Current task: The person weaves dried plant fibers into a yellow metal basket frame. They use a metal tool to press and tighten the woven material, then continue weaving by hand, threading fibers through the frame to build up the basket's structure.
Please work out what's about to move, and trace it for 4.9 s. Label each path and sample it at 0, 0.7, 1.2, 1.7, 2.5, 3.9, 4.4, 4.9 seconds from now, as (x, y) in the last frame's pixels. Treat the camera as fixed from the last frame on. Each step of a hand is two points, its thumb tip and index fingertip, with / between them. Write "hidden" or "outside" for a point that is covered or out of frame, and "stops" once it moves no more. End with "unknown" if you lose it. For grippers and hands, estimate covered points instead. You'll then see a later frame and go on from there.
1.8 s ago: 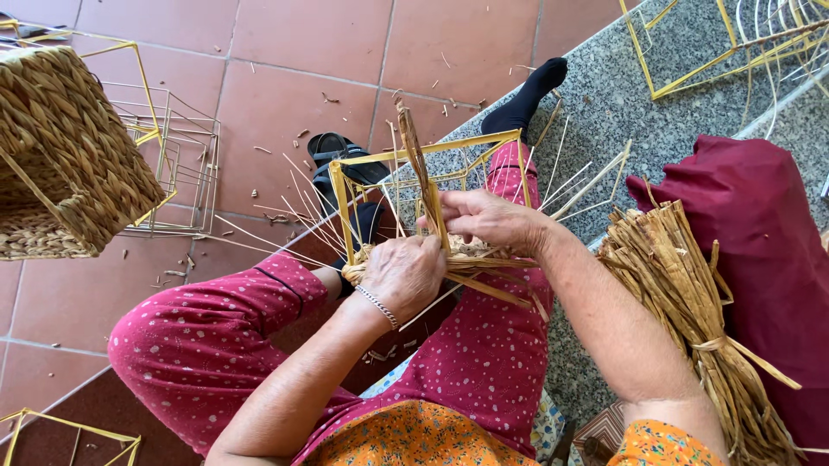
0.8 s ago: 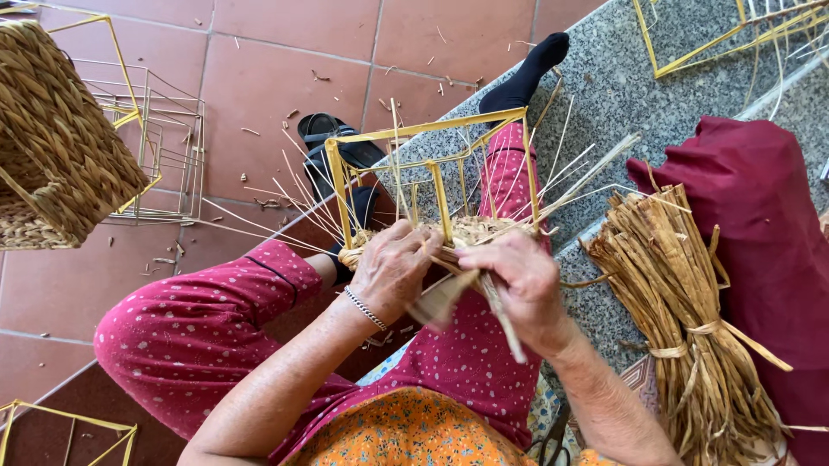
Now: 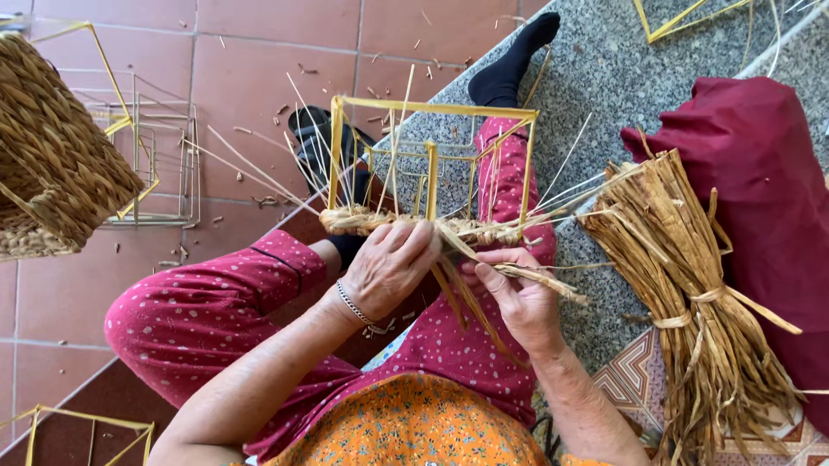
dried fiber strand: (518, 272) (528, 325) (578, 370) (679, 307) (478, 246) hidden hidden hidden
left hand: (423, 265)/(437, 236) (462, 249)/(456, 244) (461, 252)/(461, 240) (450, 253)/(463, 225) (434, 261)/(447, 249) (476, 267)/(482, 244) (478, 235)/(471, 234) (486, 239)/(487, 235)
right hand: (483, 270)/(481, 261) (463, 306)/(489, 276) (518, 250)/(512, 229) (508, 249)/(513, 238) (470, 248)/(488, 240) (519, 272)/(527, 263) (497, 282)/(517, 292) (445, 310)/(452, 284)

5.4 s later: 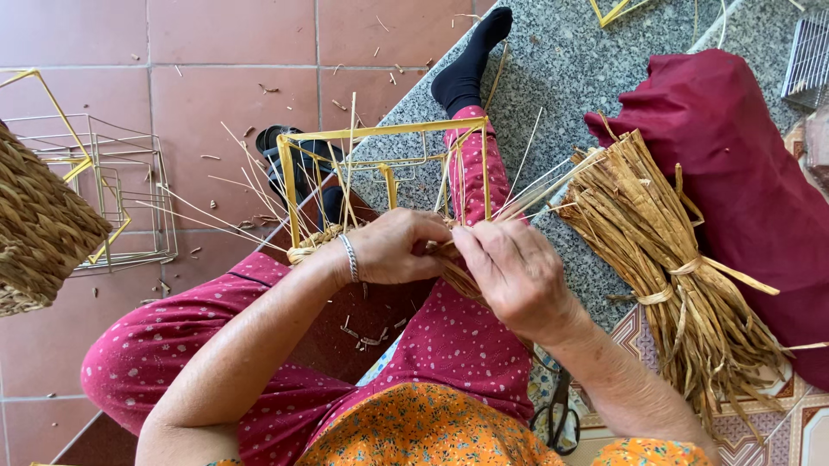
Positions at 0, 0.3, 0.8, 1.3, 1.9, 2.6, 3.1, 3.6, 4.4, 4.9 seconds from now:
dried fiber strand: hidden hidden hidden hidden hidden (608, 200) (583, 232) (591, 265) (595, 263) (539, 248)
left hand: (441, 270)/(444, 252) (453, 248)/(445, 237) (442, 258)/(433, 248) (459, 234)/(448, 224) (452, 233)/(448, 217) (439, 258)/(444, 246) (429, 278)/(434, 265) (441, 226)/(436, 220) (457, 244)/(462, 225) (461, 235)/(452, 226)
right hand: (474, 254)/(462, 229) (477, 229)/(474, 221) (462, 234)/(486, 237) (503, 266)/(491, 276) (595, 213)/(597, 215) (613, 209)/(630, 202) (454, 251)/(470, 250) (464, 265)/(473, 256) (480, 210)/(481, 200) (447, 283)/(466, 252)

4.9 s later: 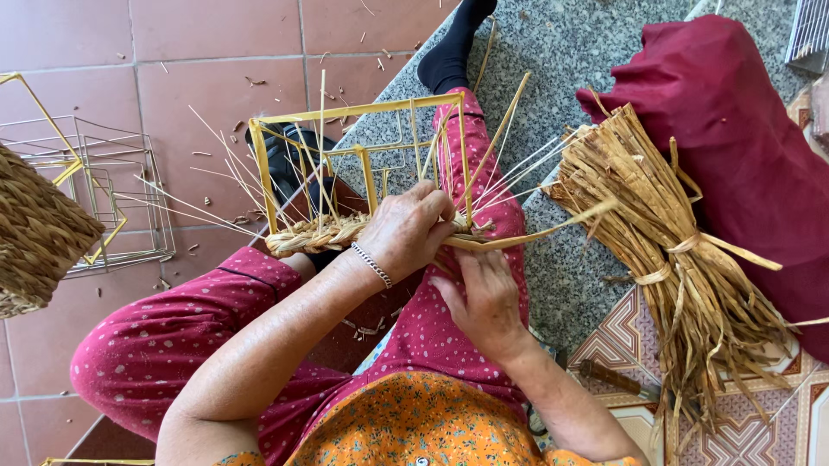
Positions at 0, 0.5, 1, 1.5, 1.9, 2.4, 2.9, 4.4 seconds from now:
dried fiber strand: (531, 237) (550, 249) (457, 251) (488, 272) (523, 297) (487, 273) (457, 258) (514, 275)
left hand: (451, 226)/(441, 218) (443, 229)/(440, 220) (437, 238)/(437, 223) (442, 229)/(433, 226) (458, 234)/(443, 230) (428, 259)/(440, 242) (447, 210)/(425, 207) (444, 234)/(439, 224)
right hand: (438, 277)/(455, 245) (463, 265)/(462, 242) (457, 209)/(457, 202) (452, 209)/(469, 199) (477, 217)/(476, 223) (456, 224)/(471, 215) (461, 239)/(474, 241) (597, 148)/(601, 147)

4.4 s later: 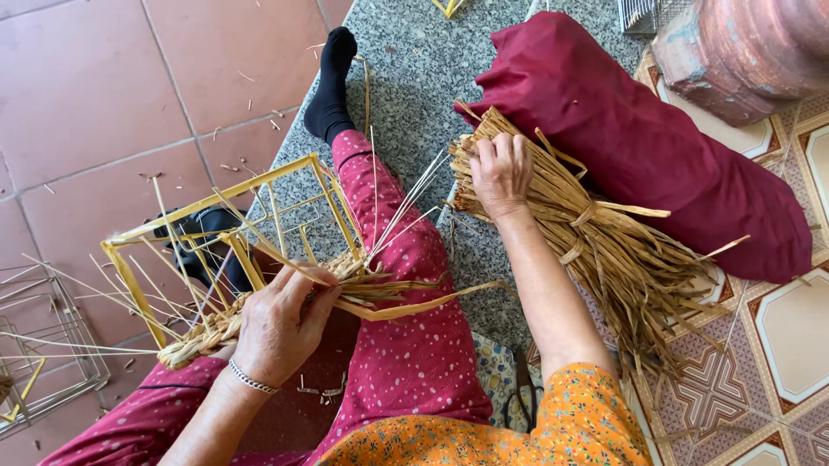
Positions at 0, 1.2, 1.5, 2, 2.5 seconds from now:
yellow wire basket frame with woven base: (240, 256) (227, 260) (223, 262) (224, 258) (233, 257)
dried fiber strand: (414, 308) (389, 316) (346, 318) (349, 313) (352, 308)
dried fiber strand: hidden (252, 225) (451, 235) (451, 243) (440, 263)
left hand: (335, 291)/(327, 284) (318, 327)/(320, 302) (318, 327)/(317, 309) (318, 309)/(318, 297) (325, 265)/(300, 222)
right hand: (478, 153)/(481, 151) (262, 221)/(279, 214) (333, 300)/(338, 291) (322, 287)/(333, 279) (356, 315)/(366, 286)

